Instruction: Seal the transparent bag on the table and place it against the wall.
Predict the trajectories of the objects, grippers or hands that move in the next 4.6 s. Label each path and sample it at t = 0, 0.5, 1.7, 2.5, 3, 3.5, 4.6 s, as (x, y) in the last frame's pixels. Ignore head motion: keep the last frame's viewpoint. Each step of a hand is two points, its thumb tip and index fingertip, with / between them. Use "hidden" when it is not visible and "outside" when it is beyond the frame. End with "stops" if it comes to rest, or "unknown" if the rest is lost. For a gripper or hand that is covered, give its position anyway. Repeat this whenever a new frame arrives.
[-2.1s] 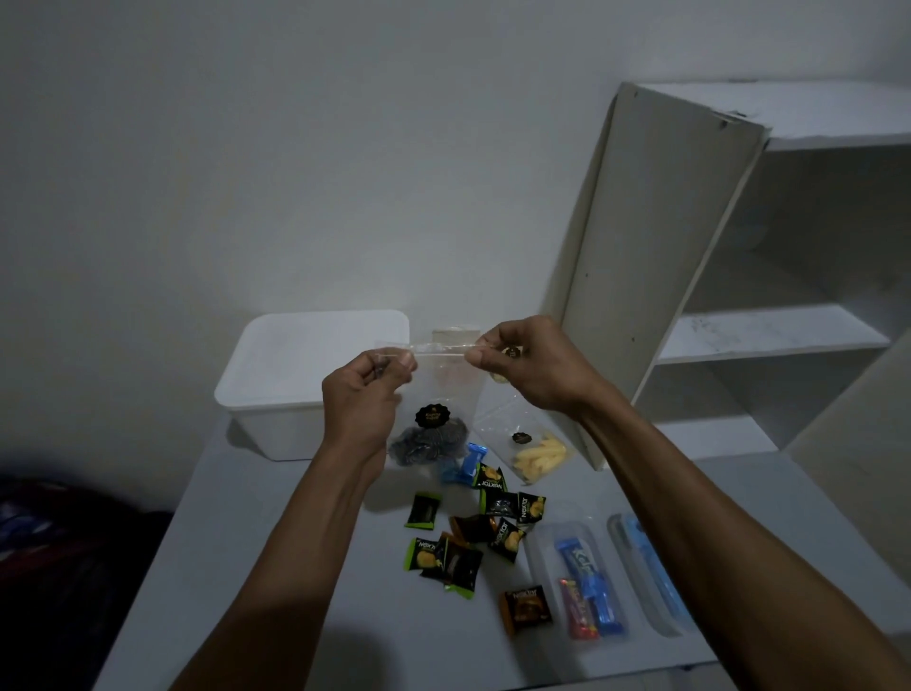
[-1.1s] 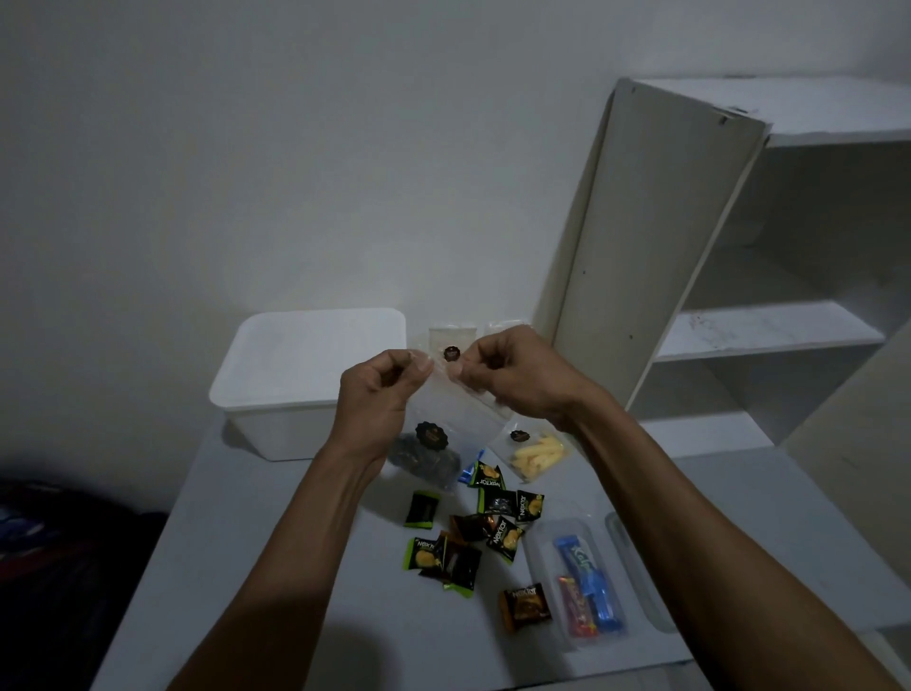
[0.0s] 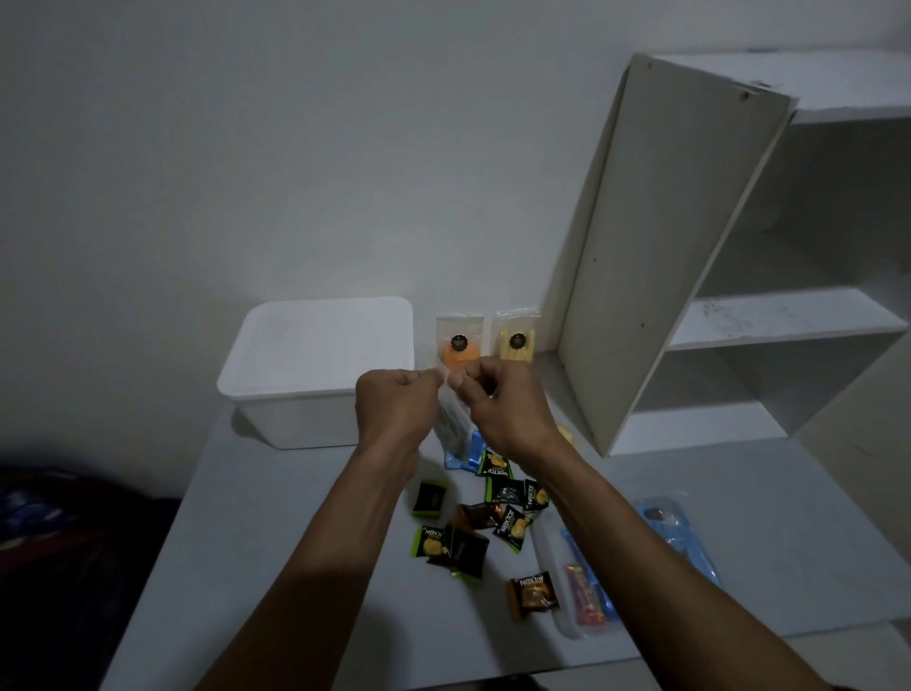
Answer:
clear bag of dark snacks: (451, 420) (434, 431) (493, 351) (462, 348) (461, 347) (461, 347) hidden
clear bag of short yellow snacks: (565, 435) (565, 435) (565, 435) (565, 435) (565, 435) (520, 427) (477, 369)
left hand: (442, 369)/(442, 387) (421, 368)/(423, 392) (463, 314)/(465, 309) (438, 320)/(437, 320) (476, 373)/(460, 384) (486, 401)/(482, 413) (442, 312)/(449, 312)
right hand: (454, 371)/(453, 391) (461, 394)/(459, 412) (530, 319)/(528, 322) (485, 319)/(486, 323) (521, 376)/(527, 369) (526, 395)/(535, 387) (459, 314)/(463, 315)

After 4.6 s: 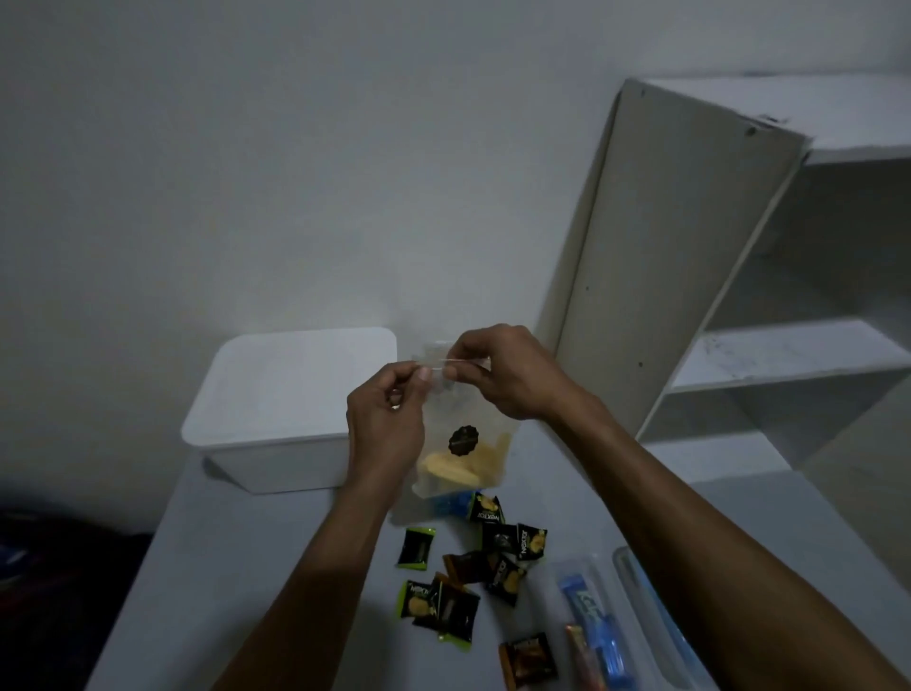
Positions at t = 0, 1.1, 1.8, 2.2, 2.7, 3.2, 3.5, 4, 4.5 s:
clear bag of short yellow snacks: (463, 432) (441, 442) (436, 448) (435, 459) (441, 449) (450, 464) (450, 478) (444, 484) (435, 481)
left hand: (424, 367)/(431, 368) (421, 387)/(425, 388) (411, 387)/(412, 386) (398, 384)/(398, 381) (411, 385)/(410, 385) (427, 403)/(424, 400) (423, 406)/(422, 402) (427, 417)/(428, 418) (421, 393)/(398, 401)
right hand: (443, 368)/(447, 367) (444, 383)/(449, 381) (464, 385)/(469, 391) (465, 387)/(475, 388) (461, 388)/(467, 390) (479, 402)/(493, 405) (495, 409)/(504, 414) (453, 413)/(463, 428) (459, 407)/(468, 428)

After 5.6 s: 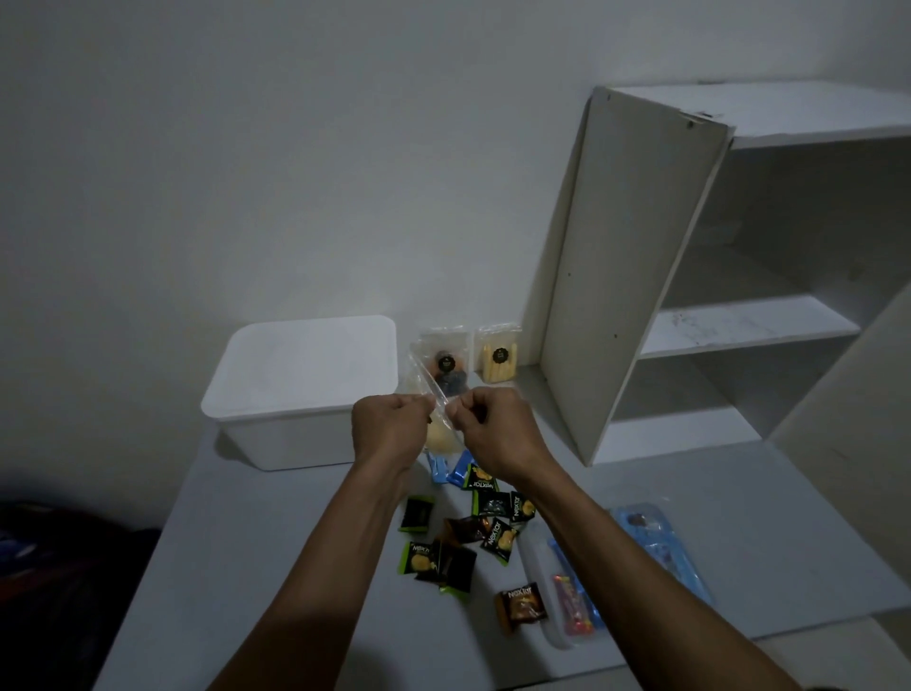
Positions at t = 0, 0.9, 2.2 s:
clear bag of short yellow snacks: (438, 416) (477, 437) (502, 350)
left hand: (433, 396)/(436, 405) (434, 387)/(434, 388) (478, 335)/(475, 334)
right hand: (451, 399)/(450, 418) (529, 392)/(529, 397) (531, 332)/(532, 336)

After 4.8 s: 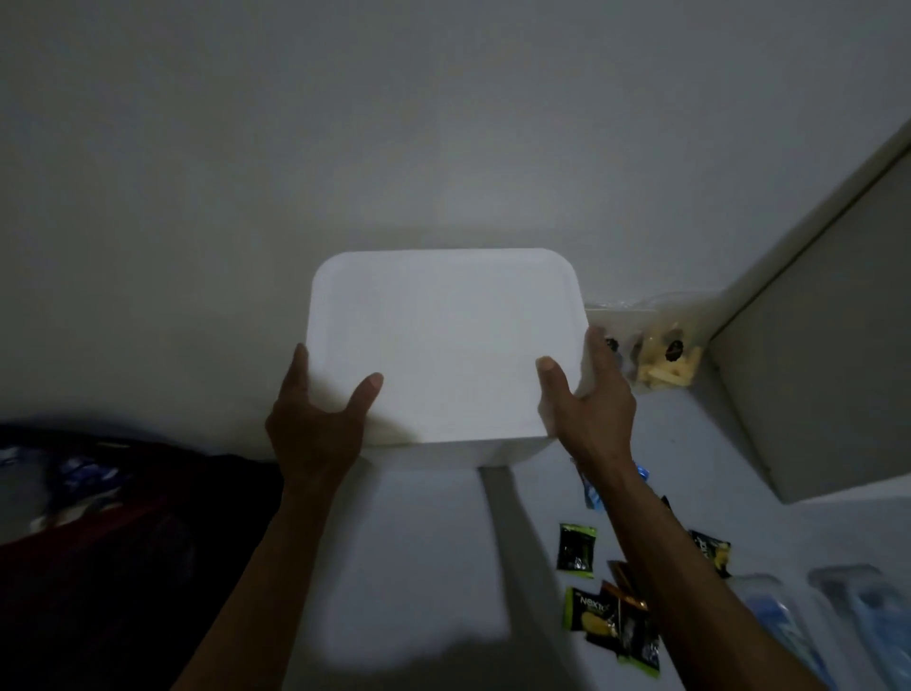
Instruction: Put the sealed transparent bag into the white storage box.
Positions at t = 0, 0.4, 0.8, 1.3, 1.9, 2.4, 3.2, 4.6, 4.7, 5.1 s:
clear bag of dark snacks: (611, 342) (611, 342) (611, 342) (611, 342) (611, 342) (611, 342) (611, 342) (633, 356) (637, 352) (594, 265)
clear bag of short yellow snacks: (673, 349) (673, 349) (673, 349) (673, 349) (673, 349) (673, 349) (673, 349) (714, 357) (732, 349) (768, 281)
white storage box lid: (447, 346) (417, 515) (428, 643) (439, 604) (440, 588) (452, 556) stops
left hand: (375, 376)/(298, 347) (308, 623)/(212, 561) outside outside/(306, 667) outside/(313, 677) outside/(443, 629) (698, 348)/(689, 330) (643, 322)/(630, 334) (645, 304)/(637, 315) (599, 191)/(600, 198)
right hand: (548, 360)/(598, 331) (550, 585)/(620, 522) outside/(589, 669) (521, 679)/(568, 637) outside/(574, 647) outside/(652, 676) (752, 361)/(746, 344) (764, 325)/(752, 330) (783, 313)/(769, 315) (832, 192)/(824, 183)

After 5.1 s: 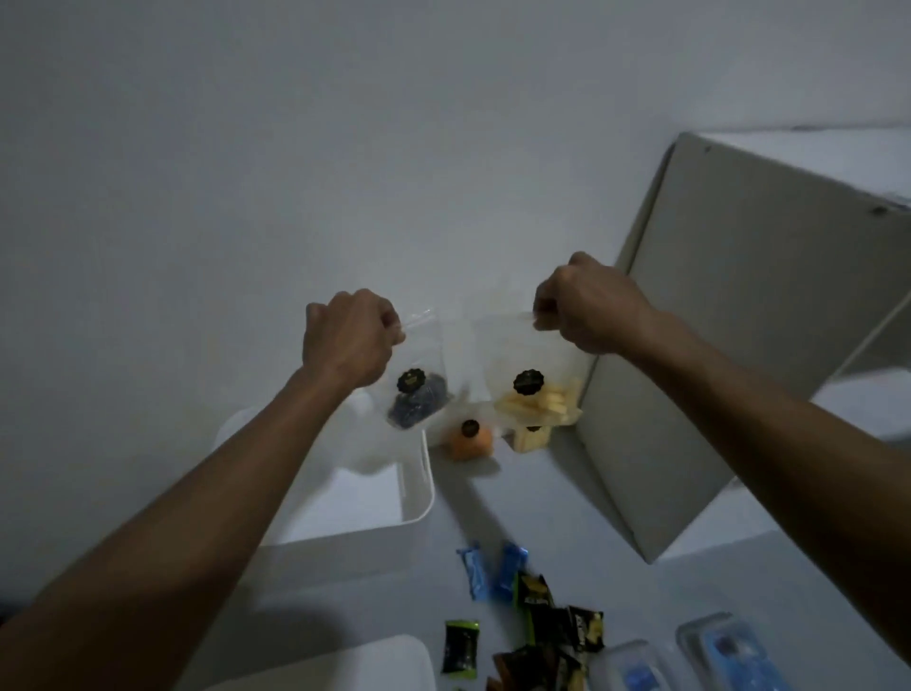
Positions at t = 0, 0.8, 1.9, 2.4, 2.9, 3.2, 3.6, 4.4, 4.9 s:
clear bag of dark snacks: (411, 375) (302, 420) (351, 459) (362, 453) stops
clear bag of short yellow snacks: (528, 375) (363, 449) (379, 462) stops
clear bag of orange snacks: (470, 430) (470, 430) (470, 430) (470, 430) (470, 430) (470, 430) (472, 433) (474, 445) (468, 406)
clear bag of long yellow sticks: (532, 433) (532, 433) (532, 433) (532, 433) (532, 433) (532, 433) (538, 418) (540, 430) (559, 394)
left hand: (394, 324)/(397, 328) (287, 380)/(285, 385) (355, 402)/(355, 404) (328, 395)/(317, 390) (467, 413)/(458, 399) (472, 406)/(468, 396) (492, 406)/(469, 414) (465, 431)/(469, 429) (449, 363)/(448, 367)
right hand: (539, 314)/(537, 308) (366, 401)/(381, 395) (389, 420)/(396, 407) (422, 427)/(432, 403) (562, 414)/(565, 403) (560, 387)/(559, 377) (552, 404)/(548, 396) (559, 408)/(559, 412) (567, 361)/(572, 359)

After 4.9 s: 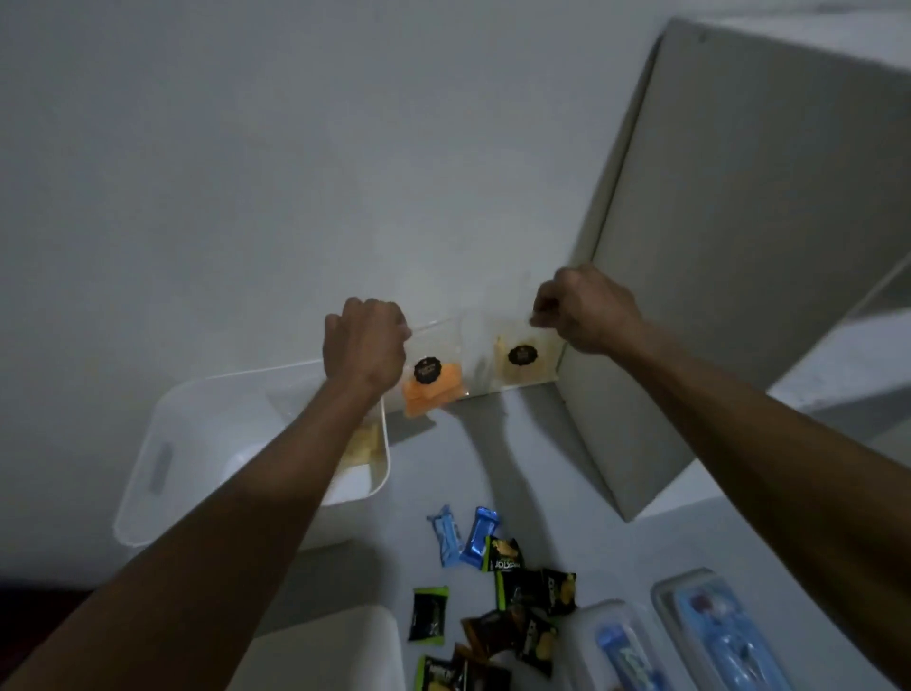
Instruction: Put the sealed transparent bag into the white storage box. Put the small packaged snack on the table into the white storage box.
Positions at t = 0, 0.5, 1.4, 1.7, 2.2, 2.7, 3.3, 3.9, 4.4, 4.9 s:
clear bag of orange snacks: (428, 368) (264, 380) (332, 434) (336, 433) (333, 452) (333, 452) hidden hidden hidden hidden
clear bag of long yellow sticks: (522, 352) (301, 400) (335, 462) (342, 468) (344, 467) (344, 467) (344, 467) hidden hidden hidden
clear container lid with blue label: (723, 637) (723, 637) (723, 637) (723, 637) (723, 637) (723, 637) (723, 637) (695, 641) (694, 629) (618, 655)
left hand: (396, 321)/(397, 325) (211, 316)/(214, 321) (314, 408)/(313, 405) (321, 411)/(322, 407) (296, 411)/(289, 406) (282, 404)/(269, 389) (611, 512)/(576, 468) outside/(720, 631) (800, 675)/(732, 626) outside/(643, 676)
right hand: (532, 314)/(538, 311) (323, 322)/(326, 321) (337, 430)/(346, 426) (350, 425)/(359, 426) (350, 437)/(361, 417) (372, 428)/(390, 389) (751, 519)/(752, 490) (814, 662)/(808, 613) (830, 665)/(816, 619) outside/(730, 663)

